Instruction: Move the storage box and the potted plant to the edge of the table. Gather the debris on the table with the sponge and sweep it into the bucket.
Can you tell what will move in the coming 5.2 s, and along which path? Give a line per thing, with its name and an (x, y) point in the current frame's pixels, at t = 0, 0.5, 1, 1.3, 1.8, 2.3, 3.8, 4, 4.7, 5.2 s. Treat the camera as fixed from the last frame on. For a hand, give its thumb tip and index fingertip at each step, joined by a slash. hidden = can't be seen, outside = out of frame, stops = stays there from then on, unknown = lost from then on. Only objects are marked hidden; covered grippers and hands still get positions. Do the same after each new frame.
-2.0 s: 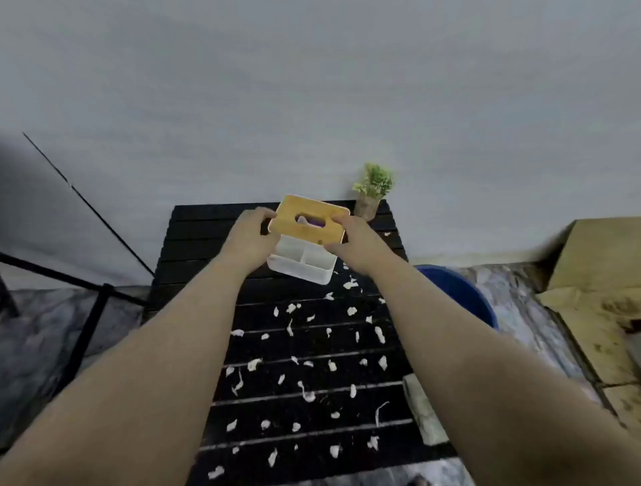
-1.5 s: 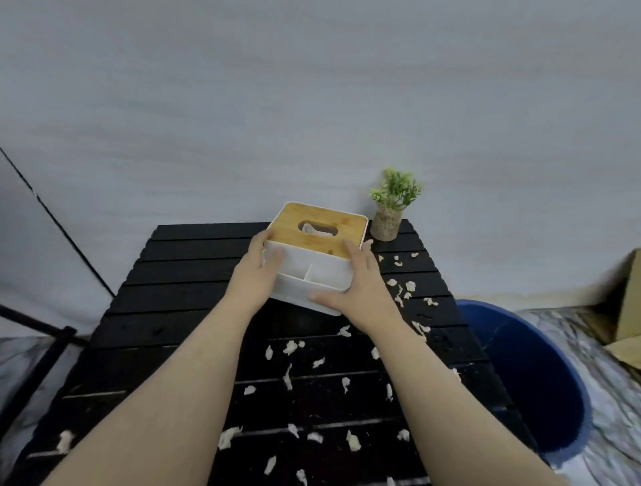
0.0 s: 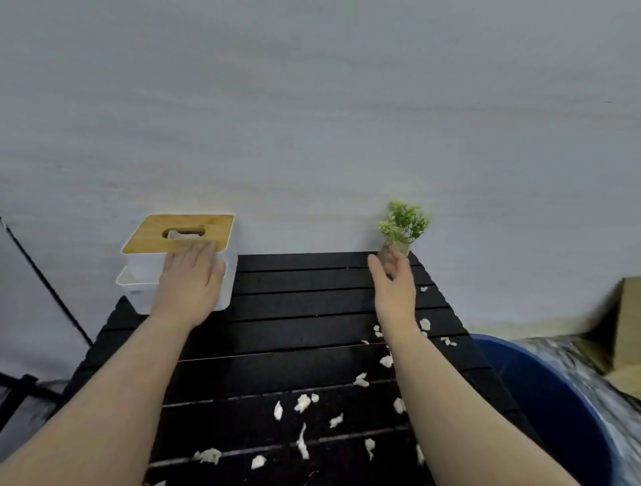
small potted plant: (400, 236) (399, 237) (290, 236) (272, 248) stops
left hand: (218, 258)/(211, 244) (221, 262)/(210, 246) (218, 259)/(212, 241) (217, 263)/(212, 240) (254, 432)/(257, 388) outside outside outside outside outside
right hand: (369, 256)/(386, 245) (379, 238)/(399, 236) (271, 244)/(290, 230) (252, 259)/(273, 244) (401, 404)/(404, 364) outside outside outside outside outside

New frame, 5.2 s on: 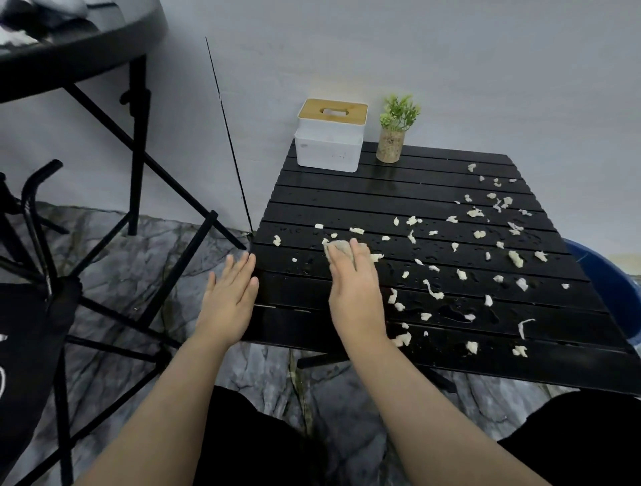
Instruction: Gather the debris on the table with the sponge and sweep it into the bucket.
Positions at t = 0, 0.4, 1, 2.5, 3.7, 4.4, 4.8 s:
grey-green sponge: (340, 251) (342, 236) (322, 215) (348, 206) (379, 259) (377, 317) (374, 320)
left hand: (253, 276)/(250, 252) (265, 257)/(259, 233) (266, 255)/(260, 232) (309, 254)/(307, 231) (321, 277)/(316, 255) (324, 290)/(318, 263) (324, 290)/(318, 263)
right hand: (338, 266)/(332, 246) (345, 258)/(335, 234) (325, 234)/(318, 215) (351, 218)/(346, 213) (379, 273)/(362, 258) (386, 341)/(364, 314) (366, 334)/(360, 319)

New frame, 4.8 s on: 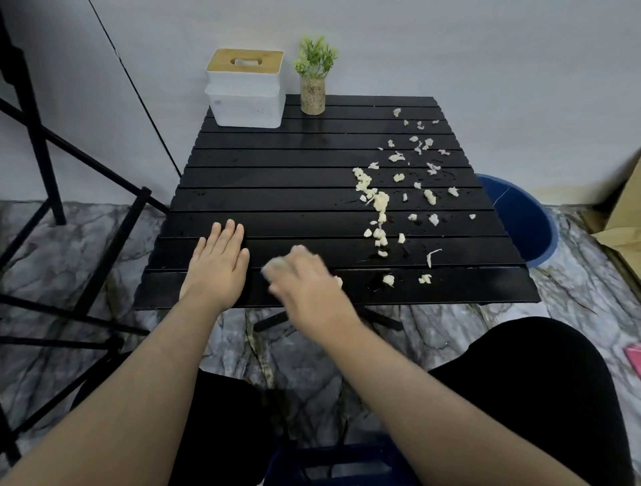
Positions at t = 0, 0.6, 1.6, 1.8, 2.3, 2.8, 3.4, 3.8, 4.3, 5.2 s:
grey-green sponge: (277, 269) (286, 255) (402, 275) (433, 220) (416, 218) (389, 190) (338, 206) (433, 203) (445, 176) (450, 196)
white debris scraps: (396, 198) (396, 198) (396, 198) (394, 192) (395, 190) (404, 181) (408, 175) (409, 169) (402, 176) (399, 182)
left hand: (242, 248)/(236, 223) (242, 248)/(237, 223) (342, 225)/(333, 202) (342, 225)/(333, 202) (332, 201)/(326, 186) (325, 184)/(320, 165) (312, 171)/(308, 153) (344, 167)/(338, 152) (351, 169)/(343, 154) (349, 158)/(344, 148)
right hand: (280, 284)/(275, 272) (297, 271)/(279, 255) (410, 294)/(394, 282) (439, 222)/(422, 211) (419, 231)/(408, 216) (391, 202)/(382, 190) (345, 216)/(332, 206) (432, 215)/(420, 201) (451, 190)/(438, 177) (452, 202)/(438, 190)

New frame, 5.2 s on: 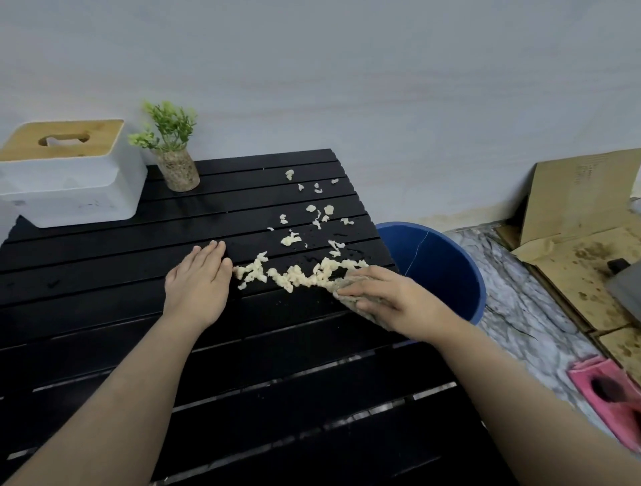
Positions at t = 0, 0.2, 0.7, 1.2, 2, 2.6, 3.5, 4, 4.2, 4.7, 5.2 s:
grey-green sponge: (356, 295) (351, 268) (320, 171) (310, 167) (281, 193) (327, 193) (238, 236) (303, 252) (280, 235) (266, 312) (317, 300)
white debris scraps: (301, 266) (294, 264) (306, 275) (306, 275) (306, 275) (306, 275) (306, 275) (338, 275) (336, 271) (336, 271) (352, 262)
left hand: (224, 257)/(220, 238) (219, 229)/(216, 210) (222, 235)/(217, 211) (222, 233)/(217, 210) (222, 232)/(217, 208) (222, 235)/(217, 210) (183, 272)/(178, 247) (185, 274)/(177, 248) (216, 264)/(207, 238) (222, 273)/(214, 247) (255, 256)/(251, 232)
right hand: (360, 302)/(340, 289) (352, 267)/(329, 258) (322, 167)/(315, 170) (313, 166)/(302, 157) (283, 193)/(272, 193) (329, 207)/(317, 193) (244, 241)/(224, 242) (310, 258)/(296, 264) (289, 239)/(275, 242) (286, 331)/(257, 317) (334, 322)/(306, 302)

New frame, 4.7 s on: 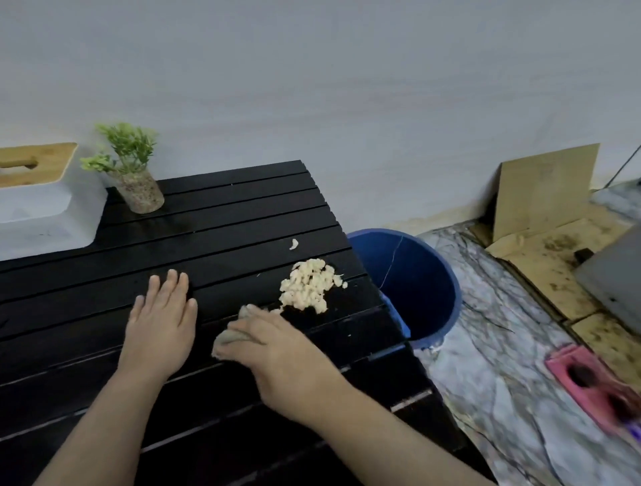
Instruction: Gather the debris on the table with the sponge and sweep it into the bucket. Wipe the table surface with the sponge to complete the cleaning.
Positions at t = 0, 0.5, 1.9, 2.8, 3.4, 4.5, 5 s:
grey-green sponge: (234, 337) (288, 319) (321, 245) (303, 269) (350, 238) (319, 274) (234, 446)
white debris scraps: (309, 285) (323, 277) (333, 285) (349, 272) hidden hidden hidden
left hand: (189, 297)/(180, 271) (224, 277)/(219, 252) (257, 273)/(249, 248) (251, 275)/(247, 251) (251, 274)/(246, 249) (245, 278)/(245, 253) (180, 450)/(170, 397)
right hand: (257, 355)/(225, 343) (307, 341)/(277, 322) (330, 247)/(311, 249) (307, 289)/(293, 262) (349, 249)/(338, 236) (315, 295)/(306, 278) outside/(211, 474)

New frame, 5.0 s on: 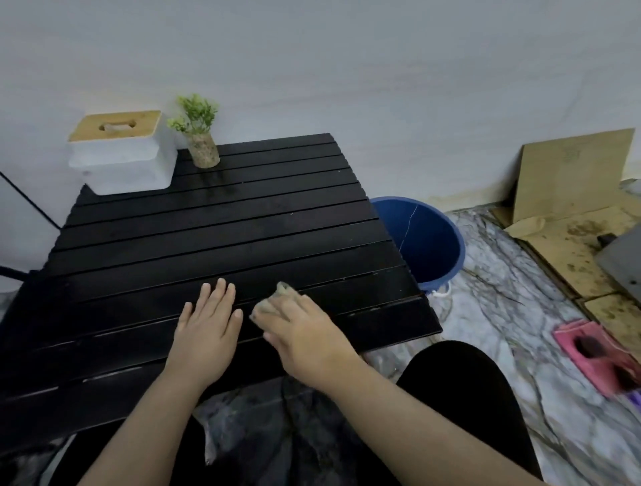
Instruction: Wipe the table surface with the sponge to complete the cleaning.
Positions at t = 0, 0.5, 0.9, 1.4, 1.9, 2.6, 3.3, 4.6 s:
grey-green sponge: (272, 305) (235, 338) (164, 329) (138, 325) (105, 305) (136, 267) (41, 278) (282, 176)
left hand: (236, 308)/(228, 280) (214, 304)/(217, 276) (50, 374)/(49, 338) (4, 380)/(3, 344) (11, 334)/(23, 302) (54, 285)/(65, 256) (48, 354)/(59, 316) (139, 261)/(140, 237)
right hand: (269, 334)/(257, 321) (232, 361)/(227, 331) (154, 362)/(159, 333) (128, 350)/(135, 316) (105, 326)/(106, 318) (137, 279)/(134, 281) (47, 295)/(32, 285) (276, 185)/(278, 183)

